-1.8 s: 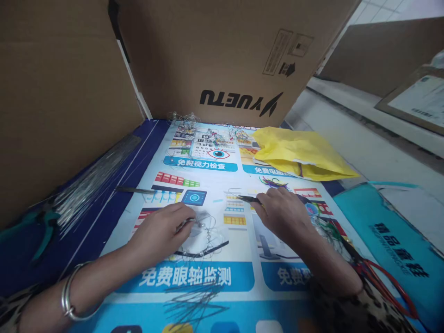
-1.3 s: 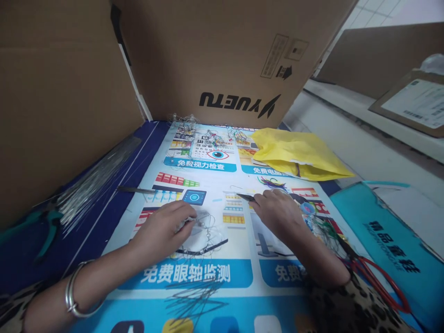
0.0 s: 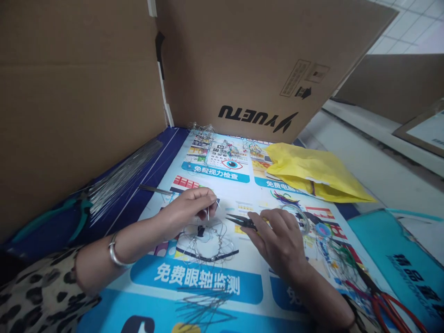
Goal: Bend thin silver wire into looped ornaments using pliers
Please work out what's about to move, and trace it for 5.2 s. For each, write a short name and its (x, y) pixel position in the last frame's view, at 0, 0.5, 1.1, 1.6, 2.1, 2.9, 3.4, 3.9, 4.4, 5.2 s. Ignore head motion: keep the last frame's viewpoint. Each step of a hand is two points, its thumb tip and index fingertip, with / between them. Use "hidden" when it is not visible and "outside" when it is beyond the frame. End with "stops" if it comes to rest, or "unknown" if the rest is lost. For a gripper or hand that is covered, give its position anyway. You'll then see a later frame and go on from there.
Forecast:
needle-nose pliers with yellow and black handles: (247, 223) (242, 231) (239, 235) (237, 238) (241, 230) (221, 237) (220, 238) (222, 239) (228, 246) (239, 230)
looped silver wire ornament: (210, 237) (209, 242) (209, 243) (207, 243) (208, 242) (203, 243) (203, 244) (204, 243) (209, 250) (211, 243)
left hand: (219, 197)/(216, 210) (223, 203)/(214, 217) (225, 211)/(215, 224) (223, 213)/(218, 229) (215, 212)/(211, 228) (217, 214)/(211, 229) (217, 216)/(211, 232) (217, 216)/(209, 231) (220, 232)/(208, 244) (208, 222)/(205, 227)
right hand: (248, 227)/(249, 216) (247, 234)/(247, 222) (250, 235)/(244, 227) (241, 244)/(240, 230) (243, 237)/(244, 229) (235, 236)/(226, 226) (235, 237)/(226, 228) (231, 239)/(226, 229) (224, 251)/(232, 254) (237, 235)/(242, 232)

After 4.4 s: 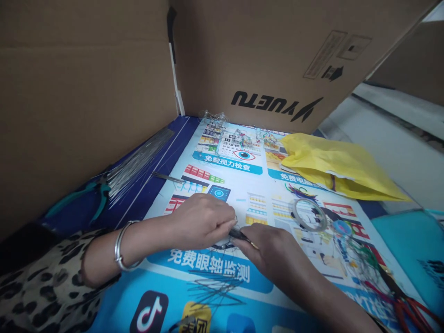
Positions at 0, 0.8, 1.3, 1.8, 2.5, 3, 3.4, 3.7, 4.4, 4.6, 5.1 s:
needle-nose pliers with yellow and black handles: (239, 236) (251, 221) (249, 223) (248, 222) (248, 219) (247, 219) (247, 220) (247, 219) (241, 218) stops
looped silver wire ornament: (222, 239) (223, 232) (223, 231) (223, 232) (225, 231) (224, 231) (226, 231) (225, 230) stops
left hand: (233, 221)/(220, 232) (220, 211)/(217, 216) (227, 207)/(228, 212) (227, 210)/(234, 213) (219, 232)/(217, 226) (218, 230)/(213, 232) (217, 220)/(216, 226) (215, 215)/(215, 222) (217, 211)/(215, 218) (216, 210)/(214, 217) (215, 208)/(214, 215)
right hand: (236, 240)/(243, 244) (249, 226)/(254, 223) (246, 227)/(250, 223) (244, 227)/(247, 224) (247, 224)/(249, 220) (245, 224)/(249, 220) (246, 224)/(248, 221) (246, 223)/(248, 221) (243, 221)/(249, 219) (243, 221)/(249, 218) (254, 217)/(244, 211)

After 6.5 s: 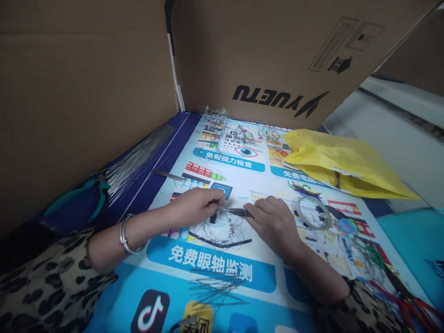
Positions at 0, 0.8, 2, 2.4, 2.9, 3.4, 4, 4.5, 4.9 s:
left hand: (214, 205)/(220, 211) (218, 209)/(221, 214) (221, 211)/(225, 216) (223, 212)/(223, 217) (224, 210)/(221, 216) stops

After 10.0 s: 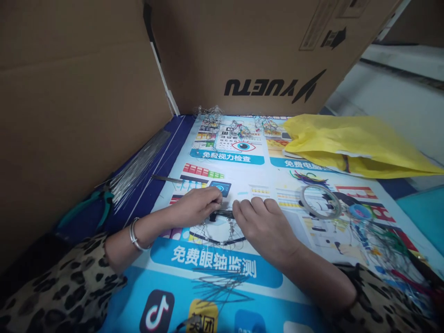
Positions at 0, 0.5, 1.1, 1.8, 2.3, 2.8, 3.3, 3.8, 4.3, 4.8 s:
right hand: (243, 212)/(239, 209) (244, 212)/(238, 209) (246, 213)/(239, 209) (244, 213)/(238, 208) (242, 211)/(236, 206) (241, 211)/(237, 206) (241, 213)/(236, 208) (246, 212)/(240, 205) (242, 213)/(240, 211) (245, 223)/(241, 225)

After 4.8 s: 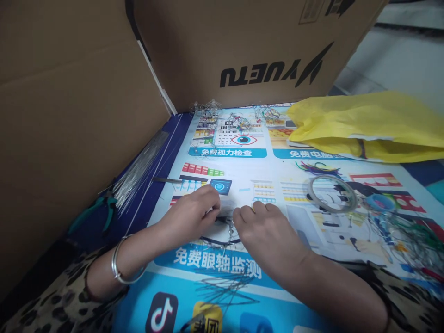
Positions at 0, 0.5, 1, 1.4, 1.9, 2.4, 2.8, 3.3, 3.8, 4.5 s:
needle-nose pliers with yellow and black handles: (228, 219) (227, 218) (232, 217) (230, 208) (230, 207) (232, 204) (235, 203) (232, 204) stops
looped silver wire ornament: (223, 233) (221, 232) (223, 225) (223, 224) (224, 223) (223, 220) stops
left hand: (215, 209)/(217, 215) (213, 206)/(214, 209) (211, 210)/(213, 213) (211, 213)/(213, 218) (210, 213)/(212, 223) (209, 204)/(214, 207) (213, 204)/(218, 204) (210, 201)/(212, 203) (215, 201)/(218, 201) (215, 205)/(216, 209)
right hand: (247, 221)/(243, 224) (247, 223)/(242, 224) (252, 218)/(247, 220) (247, 207)/(243, 206) (251, 210)/(245, 210) (249, 206)/(242, 200) (251, 202)/(244, 201) (245, 201)/(238, 193) (247, 203)/(239, 197) (245, 203)/(241, 200)

